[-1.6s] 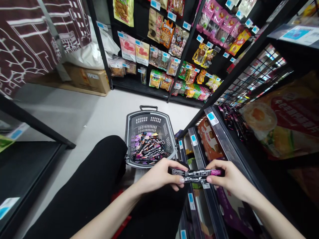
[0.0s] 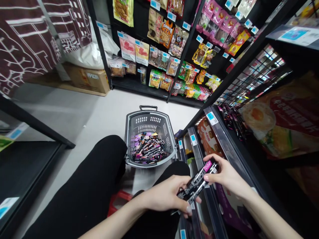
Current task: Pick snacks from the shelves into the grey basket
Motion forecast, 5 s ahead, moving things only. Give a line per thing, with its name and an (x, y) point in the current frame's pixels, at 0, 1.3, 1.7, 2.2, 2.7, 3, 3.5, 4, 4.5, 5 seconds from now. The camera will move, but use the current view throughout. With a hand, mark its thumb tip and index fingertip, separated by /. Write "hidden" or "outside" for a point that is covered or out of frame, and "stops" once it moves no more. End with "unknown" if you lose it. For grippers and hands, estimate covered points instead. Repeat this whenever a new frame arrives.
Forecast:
black and purple snack stick packet: (196, 184) (193, 155) (185, 158) (148, 152) hidden hidden hidden hidden hidden hidden
black and purple snack stick packet: hidden hidden hidden hidden hidden (250, 135) (192, 162) (187, 161) (187, 164) (191, 172)
left hand: (196, 217)/(201, 196) (172, 153)/(174, 150) (165, 152)/(167, 152) (147, 152)/(146, 154) unknown
right hand: (203, 177)/(204, 162) (214, 161)/(212, 161) (212, 157)/(217, 166) (239, 141)/(239, 136) (242, 142)/(244, 138) (257, 141)/(254, 137) (217, 155)/(209, 152) (207, 166)/(202, 158) (208, 169)/(205, 169) (204, 171)/(216, 175)

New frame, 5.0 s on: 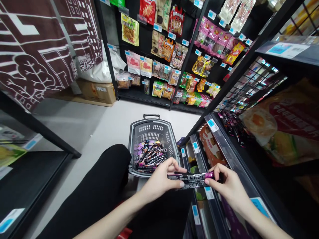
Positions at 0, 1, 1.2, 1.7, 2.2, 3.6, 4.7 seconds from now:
black and purple snack stick packet: (192, 180) (199, 177) (199, 177) (198, 174) (193, 163) (195, 181) (191, 192)
left hand: (185, 186)/(178, 172) (183, 191)/(190, 187) (184, 193)/(191, 189) (183, 186)/(185, 174) (176, 168)/(177, 156) (185, 196)/(185, 195) (195, 199)/(192, 199)
right hand: (206, 179)/(218, 183) (219, 163)/(216, 161) (220, 163)/(217, 160) (222, 163)/(220, 160) (218, 164)/(216, 160) (211, 169)/(211, 169) (210, 172)/(205, 179)

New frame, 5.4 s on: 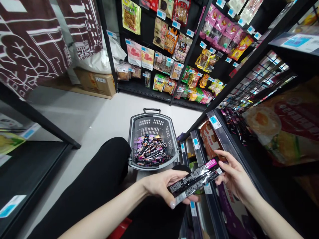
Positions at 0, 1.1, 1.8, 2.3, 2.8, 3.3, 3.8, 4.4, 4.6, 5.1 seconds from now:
black and purple snack stick packet: (196, 181) (192, 166) (154, 154) hidden hidden hidden hidden hidden hidden hidden
black and purple snack stick packet: hidden hidden hidden hidden hidden (242, 129) (195, 166) (193, 163) (193, 163) (194, 167)
left hand: (176, 213)/(198, 186) (173, 160)/(167, 169) (153, 154)/(152, 156) (144, 161)/(145, 161) (163, 169)/(166, 165) (174, 161)/(180, 158) (180, 167)/(181, 157) (178, 163)/(176, 164) (180, 169)/(177, 168) (183, 169)/(180, 155)
right hand: (219, 162)/(214, 151) (214, 162)/(218, 176) (232, 148)/(237, 140) (234, 144)/(236, 140) (240, 144)/(237, 142) (255, 144)/(253, 140) (219, 165)/(215, 161) (213, 170)/(210, 169) (212, 171)/(212, 174) (211, 169)/(222, 167)

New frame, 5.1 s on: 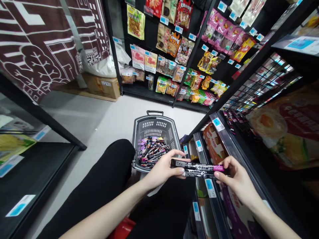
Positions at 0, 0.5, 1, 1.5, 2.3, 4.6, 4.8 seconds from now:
black and purple snack stick packet: (198, 169) (200, 170) (195, 198) (200, 189) (200, 160) hidden hidden
black and purple snack stick packet: hidden hidden hidden hidden hidden (229, 131) (183, 158)
left hand: (187, 172)/(184, 157) (177, 178)/(190, 162) (200, 199)/(199, 202) (182, 222)/(208, 179) (176, 159)/(182, 154) unknown
right hand: (215, 172)/(226, 170) (226, 167)/(223, 159) (214, 179)/(210, 174) (223, 169)/(220, 166) (222, 163)/(224, 173) (240, 147)/(240, 146) (204, 183)/(205, 178)

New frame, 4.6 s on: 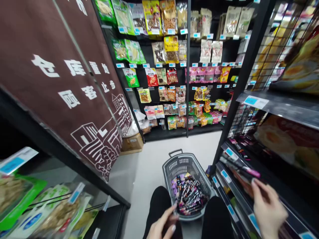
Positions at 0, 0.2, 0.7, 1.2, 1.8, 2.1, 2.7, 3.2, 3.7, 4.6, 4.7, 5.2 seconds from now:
black and purple snack stick packet: (240, 167) (215, 203) (205, 231) (205, 238) outside outside outside outside outside (203, 236) (203, 236) (206, 238)
right hand: (252, 182)/(255, 178) (235, 222)/(237, 217) outside/(229, 228) outside outside outside (206, 238)/outside (207, 238)/outside outside/(218, 237) (213, 235)/(213, 238) (212, 233)/(212, 237) (215, 237)/outside

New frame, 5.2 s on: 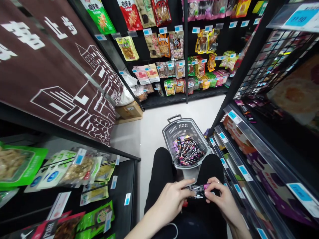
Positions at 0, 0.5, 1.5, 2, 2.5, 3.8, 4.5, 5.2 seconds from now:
black and purple snack stick packet: (196, 191) (194, 200) (192, 199) (185, 193) (182, 180) (189, 182) (188, 202) (192, 198)
left hand: (183, 197)/(197, 196) (188, 199)/(190, 200) (188, 217)/(190, 210) (174, 200)/(177, 189) (165, 181)/(163, 167) (175, 184)/(175, 176) (179, 210)/(175, 210) (180, 208)/(182, 208)
right hand: (204, 192)/(206, 195) (204, 193)/(212, 190) (201, 186)/(208, 182) (206, 197)/(203, 194) (200, 187)/(195, 181) (204, 182)/(204, 173) (204, 196)/(200, 188) (209, 185)/(206, 183)

